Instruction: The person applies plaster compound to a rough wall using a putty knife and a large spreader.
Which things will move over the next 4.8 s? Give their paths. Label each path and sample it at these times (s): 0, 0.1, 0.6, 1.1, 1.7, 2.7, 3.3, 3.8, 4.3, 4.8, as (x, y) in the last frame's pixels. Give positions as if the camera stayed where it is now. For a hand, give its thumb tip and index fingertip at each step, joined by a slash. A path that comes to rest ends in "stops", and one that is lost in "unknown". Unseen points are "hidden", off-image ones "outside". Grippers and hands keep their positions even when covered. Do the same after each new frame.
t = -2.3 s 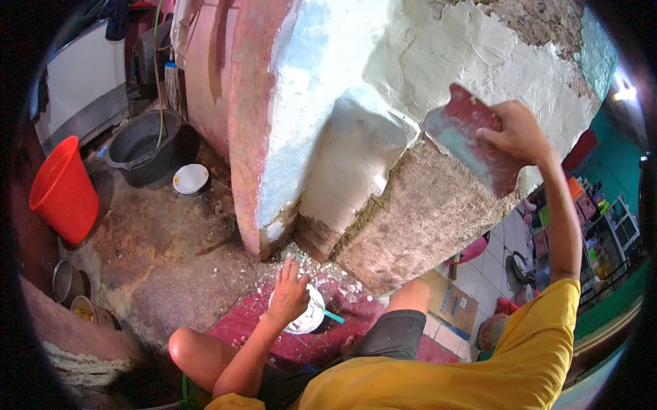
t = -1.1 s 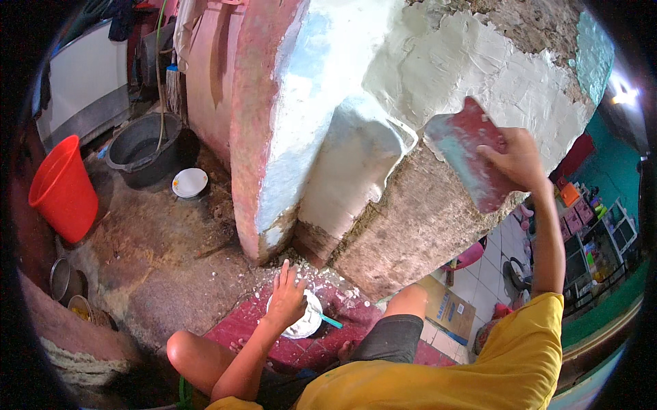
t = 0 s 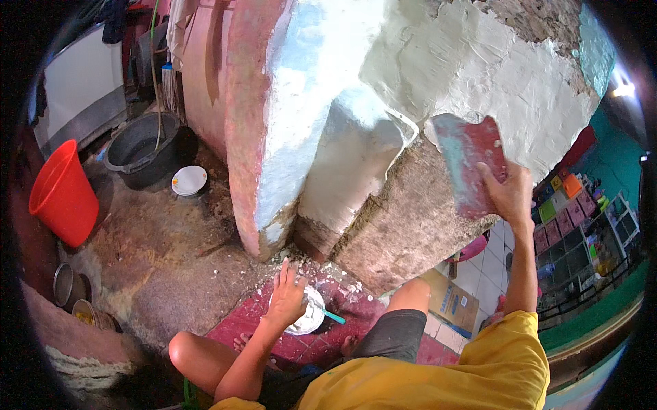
large red plastic spreader: (472, 164) (463, 167) (511, 151) (316, 269) (239, 306) (295, 294) (277, 294) (298, 297) (317, 297) (332, 303)
teal-handled putty knife: (325, 312) (325, 312) (325, 312) (323, 311) (321, 310) (347, 274) (342, 291) (363, 269) (361, 275) (359, 249)
left hand: (304, 299)/(304, 282) (305, 299)/(305, 282) (302, 295)/(301, 277) (321, 305)/(304, 281) (225, 315)/(221, 313) (269, 303)/(272, 294) (252, 303)/(261, 278) (285, 310)/(277, 299) (309, 314)/(305, 301) (323, 317)/(319, 305)
right hand: (485, 166)/(497, 165) (479, 165)/(491, 164) (522, 152)/(530, 152) (330, 300)/(321, 277) (324, 329)/(330, 313) (361, 279)/(350, 279) (368, 287)/(362, 279) (394, 282)/(388, 274) (387, 291)/(381, 280) (381, 273)/(377, 261)

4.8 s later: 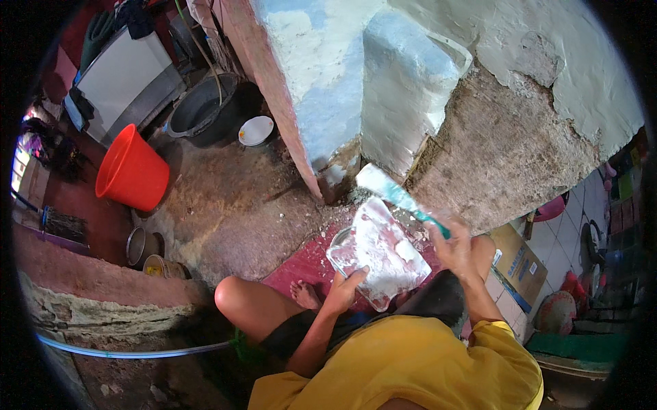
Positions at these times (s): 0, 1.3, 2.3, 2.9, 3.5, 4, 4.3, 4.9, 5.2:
large red plastic spreader: (378, 253) (374, 255) (372, 241) (355, 240) (358, 240) stops
teal-handled putty knife: (402, 199) (401, 232) (430, 199) (532, 84) (551, 70) (571, 69) (552, 58) (588, 37) (565, 36)
left hand: (365, 268)/(365, 254) (364, 268)/(363, 255) (359, 261)/(356, 246) (341, 256)/(336, 243) (344, 257)/(342, 246) (346, 258)/(343, 246) stops
right hand: (431, 227)/(427, 213) (429, 252)/(426, 241) (447, 225)/(449, 210) (556, 119)/(556, 100) (578, 101)/(580, 84) (594, 99)/(596, 87) (581, 87)/(583, 74) unknown

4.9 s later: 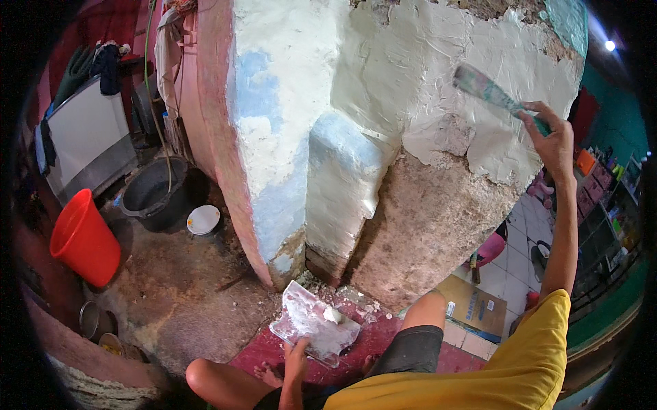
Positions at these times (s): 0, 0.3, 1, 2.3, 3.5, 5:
teal-handled putty knife: (499, 97) (477, 106) (487, 105) (524, 113) (460, 126) (452, 146)
right hand: (524, 117)/(523, 107) (508, 115)/(507, 104) (515, 116)/(515, 103) (545, 132)/(546, 120) (486, 151)/(486, 127) (470, 177)/(470, 156)

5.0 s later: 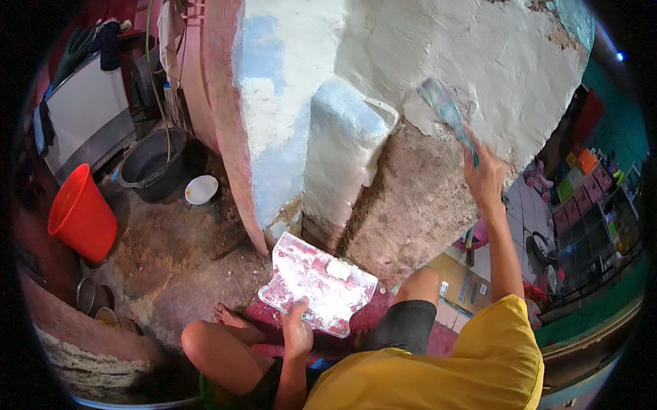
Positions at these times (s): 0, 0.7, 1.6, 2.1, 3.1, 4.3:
large red plastic spreader: (316, 284) (304, 286) (301, 279) (305, 267) (314, 280) (336, 270)
teal-handled putty knife: (450, 117) (433, 146) (356, 272) (371, 228) (419, 137) (465, 198)
left hand: (302, 303)/(300, 296) (298, 308)/(289, 296) (300, 304)/(288, 288) (303, 287)/(294, 276) (307, 296)/(299, 284) (326, 294)/(322, 281)
right hand: (467, 150)/(467, 128) (443, 179)/(445, 159) (383, 282)/(377, 268) (382, 247)/(385, 233) (436, 161)/(431, 175) (476, 221)/(470, 230)

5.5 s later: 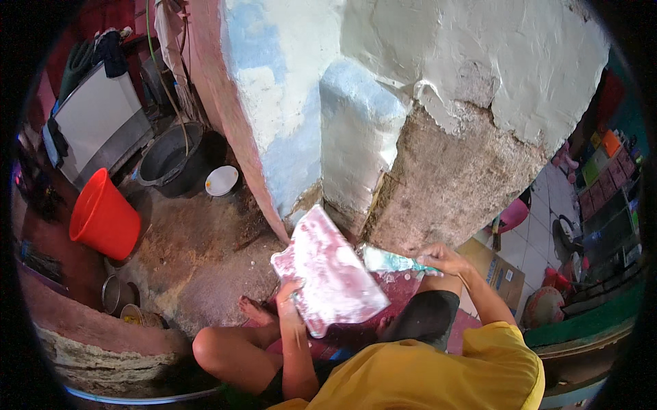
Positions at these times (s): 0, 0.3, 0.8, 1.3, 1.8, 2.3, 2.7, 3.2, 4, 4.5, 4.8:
large red plastic spreader: (327, 272) (327, 268) (328, 268) (326, 271) (327, 270) (331, 269) (361, 260) (348, 276) (323, 266) (331, 265) (329, 264)
teal-handled putty knife: (400, 262) (438, 176) (444, 112) (443, 120) (441, 132) (459, 171) (422, 183) (401, 267) (420, 253) (440, 123) (444, 112)
left hand: (301, 283)/(306, 266) (300, 283)/(302, 264) (303, 284)/(303, 265) (302, 284)/(305, 269) (302, 285)/(304, 270) (308, 282)/(311, 270) (342, 275)/(344, 270) (321, 280)/(329, 277) (297, 278)/(304, 261) (305, 275)/(309, 269) (306, 276)/(309, 265)
right hand: (420, 264)/(418, 269) (461, 206)/(459, 183) (461, 149)/(456, 121) (459, 159)/(454, 131) (460, 173)/(454, 145) (479, 207)/(472, 183) (455, 206)/(445, 187) (428, 274)/(420, 260) (442, 263)/(436, 247) (467, 113)/(461, 105) (466, 105)/(466, 95)

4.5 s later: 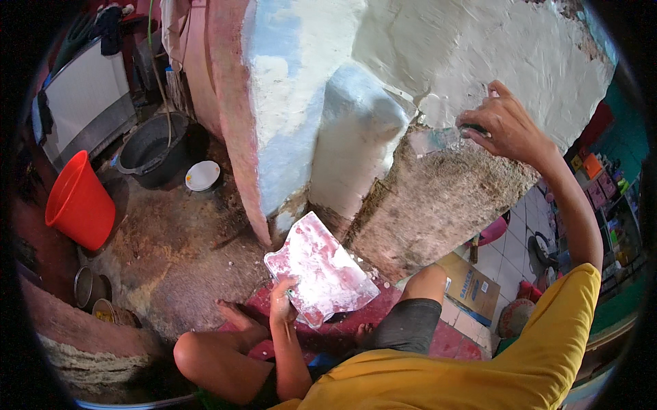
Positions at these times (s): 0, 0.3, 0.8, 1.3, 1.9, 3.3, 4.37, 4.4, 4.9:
teal-handled putty knife: (447, 137) (451, 128) (447, 112) (448, 93) (469, 65) (432, 82) (443, 99) (443, 97) (453, 83)
right hand: (473, 130)/(468, 123) (472, 123)/(473, 114) (465, 105)/(466, 96) (466, 81)/(467, 69) (488, 58)/(489, 44) (450, 71)/(450, 57) (464, 86)/(467, 75) (466, 84)/(469, 73) (481, 71)/(484, 58)

